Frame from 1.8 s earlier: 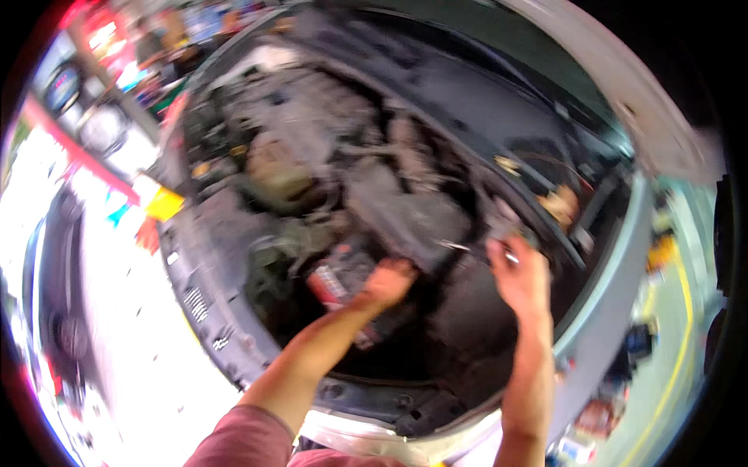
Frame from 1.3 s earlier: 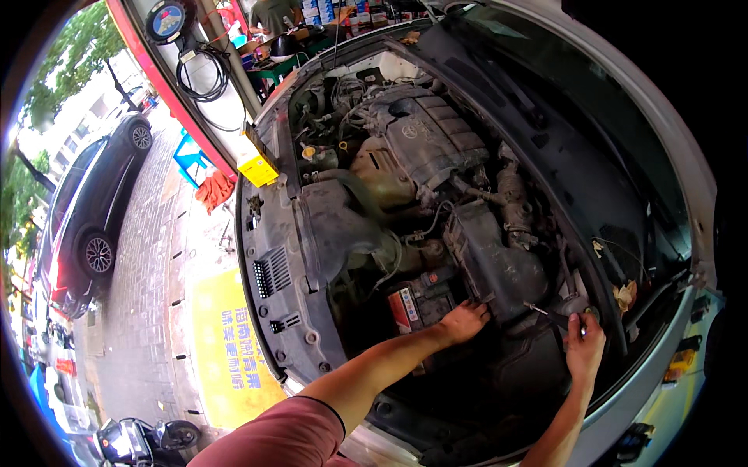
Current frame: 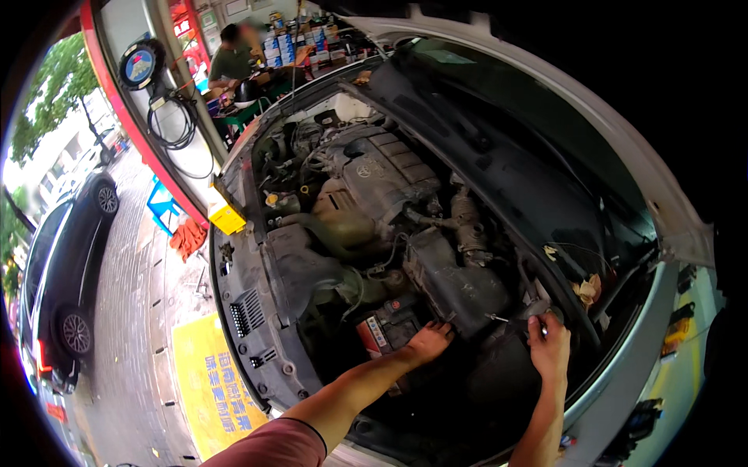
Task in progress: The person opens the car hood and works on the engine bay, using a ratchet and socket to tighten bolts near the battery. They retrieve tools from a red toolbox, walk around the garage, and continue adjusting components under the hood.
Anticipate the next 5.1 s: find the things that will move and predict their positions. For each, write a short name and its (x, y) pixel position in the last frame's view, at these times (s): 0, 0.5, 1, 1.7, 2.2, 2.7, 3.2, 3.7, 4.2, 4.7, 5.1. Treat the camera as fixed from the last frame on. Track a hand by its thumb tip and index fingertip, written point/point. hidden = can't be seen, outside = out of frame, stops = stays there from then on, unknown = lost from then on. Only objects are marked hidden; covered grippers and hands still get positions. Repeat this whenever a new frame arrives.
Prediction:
ratchet with black-handled socket extension: (519, 325) (521, 321) (519, 323) (537, 313) (533, 315) (535, 316) (531, 318) (530, 317) (532, 319) (491, 347) (215, 404)
left hand: (442, 343)/(450, 334) (432, 340)/(442, 332) (428, 338)/(439, 329) (430, 344)/(440, 333) (442, 343)/(452, 331) (446, 342)/(455, 333) (448, 343)/(456, 333) (436, 343)/(447, 332) (436, 344)/(446, 335) (449, 361)/(454, 348) (183, 373)/(197, 373)
right hand: (534, 319)/(537, 322) (528, 315)/(532, 321) (526, 318)/(529, 322) (551, 310)/(552, 314) (554, 309)/(553, 316) (556, 309)/(555, 318) (556, 313)/(554, 320) (550, 313)/(549, 319) (551, 315)/(551, 320) (517, 357)/(517, 355) (228, 421)/(238, 416)

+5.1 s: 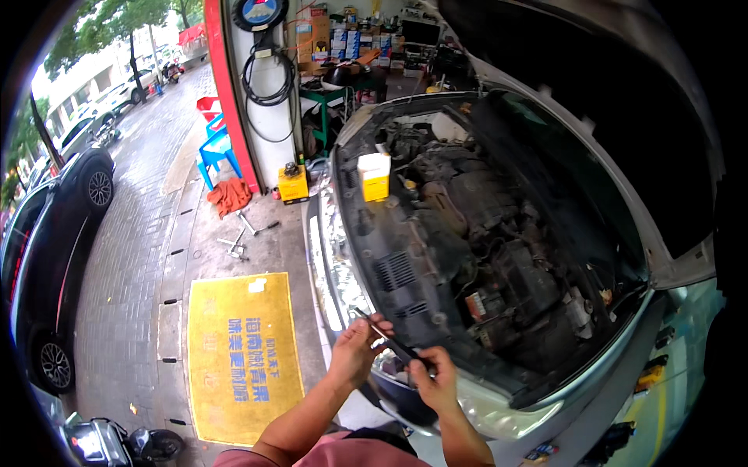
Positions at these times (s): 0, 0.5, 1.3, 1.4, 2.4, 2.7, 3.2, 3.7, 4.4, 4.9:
ratchet with black-handled socket extension: (400, 348) (288, 300) (399, 183) (397, 187) (394, 195) (389, 186) (400, 194) (394, 193) (364, 209) (296, 297)
small yellow cardboard box: (374, 180) (374, 180) (376, 168) (377, 170) (380, 176) (373, 169) (387, 174) (378, 174) (356, 183) (362, 178)
left hand: (363, 319)/(379, 319) (267, 258)/(279, 262) (350, 169)/(359, 160) (352, 168)/(362, 160) (365, 191)/(368, 191) (363, 191)/(372, 197) (366, 175)/(371, 180) (353, 171)/(361, 168) (340, 200)/(355, 198) (310, 207)/(307, 209)
right hand: (412, 363)/(420, 357) (286, 311)/(287, 321) (371, 183)/(392, 190) (370, 187)/(391, 193) (379, 195)/(386, 203) (378, 187)/(382, 195) (382, 191)/(391, 207) (382, 189)/(393, 202) (358, 198)/(359, 220) (287, 287)/(296, 305)

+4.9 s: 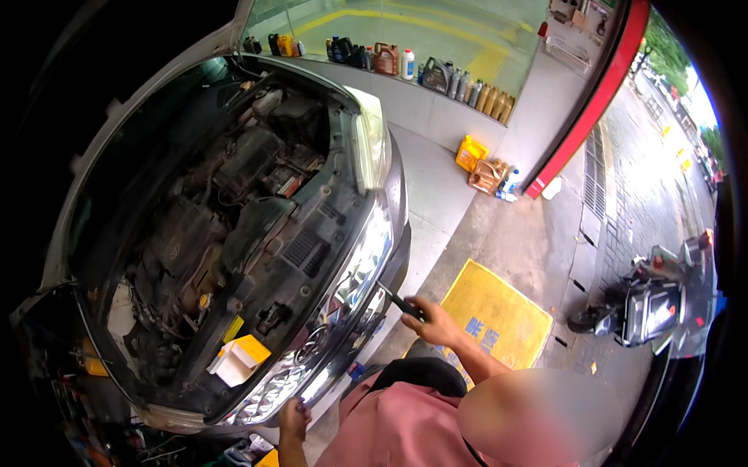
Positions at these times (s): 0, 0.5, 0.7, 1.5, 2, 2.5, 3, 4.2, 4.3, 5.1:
ratchet with black-handled socket extension: (403, 305) (489, 253) (489, 216) (497, 139) (498, 124) (413, 112) (318, 84) (228, 150) stops
left hand: (297, 396)/(303, 399) (439, 224)/(448, 225) (450, 187)/(456, 191) (464, 130)/(462, 137) (476, 122)/(474, 127) (407, 131)/(405, 134) (314, 111)/(305, 115) (233, 165)/(234, 168) stops
right hand: (404, 316)/(407, 302) (499, 262)/(497, 253) (502, 231)/(499, 217) (496, 132)/(492, 125) (510, 118)/(507, 123) (419, 98)/(413, 102) (321, 68)/(317, 74) (218, 138)/(222, 132) stops

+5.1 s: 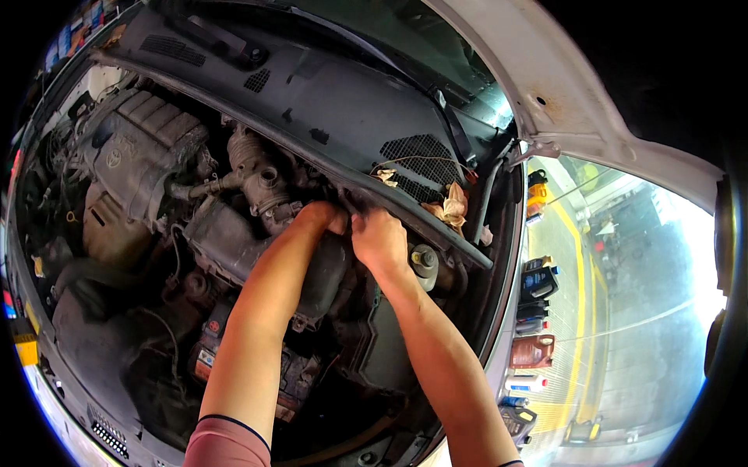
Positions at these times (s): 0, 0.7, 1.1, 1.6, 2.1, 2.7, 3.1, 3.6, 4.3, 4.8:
ratchet with black-handled socket extension: (349, 222) (347, 223) (347, 221) (345, 223) (343, 218) (344, 216) (323, 207) (335, 220) (415, 275) (414, 237)
left hand: (337, 229)/(337, 227) (335, 232)/(335, 228) (336, 231)/(337, 228) (330, 229)/(331, 225) (337, 227)/(337, 222) (333, 227)/(332, 224) (329, 220)/(328, 217) (332, 224)/(331, 221) (334, 223)/(332, 220) (360, 320)/(356, 304)
right hand: (355, 216)/(371, 224) (355, 215)/(371, 222) (355, 217)/(371, 223) (354, 223)/(363, 211) (344, 210)/(359, 208) (346, 218)/(354, 204) (330, 212)/(344, 200) (336, 225)/(348, 215) (462, 267)/(448, 283) (441, 238)/(431, 276)

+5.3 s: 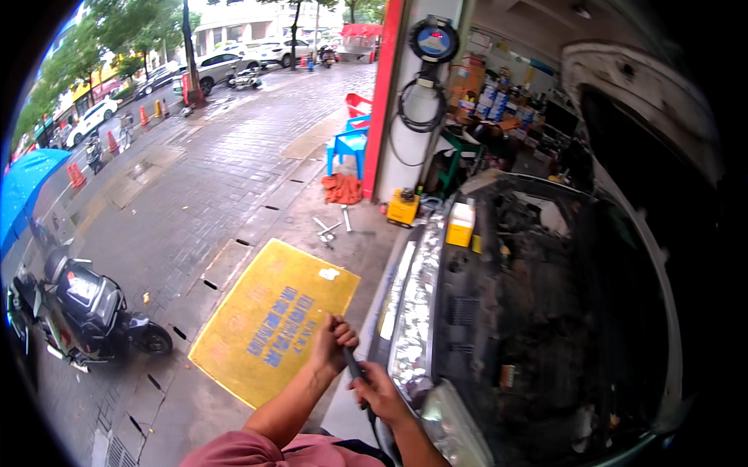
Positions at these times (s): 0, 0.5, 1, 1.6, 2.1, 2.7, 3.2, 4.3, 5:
ratchet with black-handled socket extension: (353, 364) (234, 260) (268, 163) (335, 160) (426, 147) (503, 146) (527, 153) (538, 207) (537, 181)
small metal bit socket: hidden hidden hidden hidden hidden (479, 156) hidden (536, 146) hidden
left hand: (327, 311)/(340, 323) (203, 215)/(210, 222) (203, 260)/(202, 265) (276, 131)/(276, 134) (364, 168)/(365, 172) (480, 154)/(482, 157) (496, 154)/(499, 156) (537, 145)/(538, 146) (546, 157)/(546, 160)
right hand: (359, 378)/(361, 375) (231, 266)/(239, 271) (274, 162)/(266, 168) (337, 162)/(331, 163) (427, 147)/(421, 149) (506, 148)/(501, 145) (526, 152)/(527, 156) (539, 206)/(536, 206) (539, 181)/(536, 181)

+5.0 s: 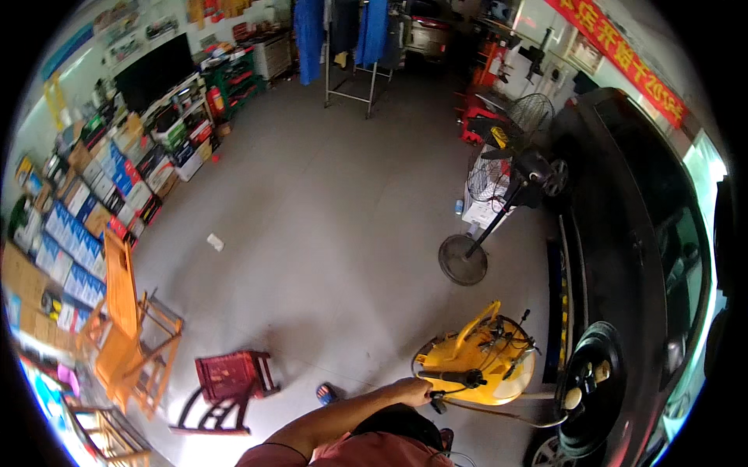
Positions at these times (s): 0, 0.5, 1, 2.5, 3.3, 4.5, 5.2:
ratchet with black-handled socket extension: (437, 402) (384, 297) (341, 209) (291, 56) hidden hidden hidden
left hand: (428, 398)/(428, 392) (232, 278)/(228, 281) (203, 218)/(206, 224) (256, 44)/(257, 45) (258, 34)/(257, 35) (252, 32)/(250, 31) (252, 32)/(252, 32)
right hand: (436, 397)/(435, 406) (365, 351)/(364, 361) (327, 203)/(326, 211) (289, 56)/(292, 59) (264, 34)/(265, 33) (246, 29)/(245, 28) (244, 30)/(244, 28)

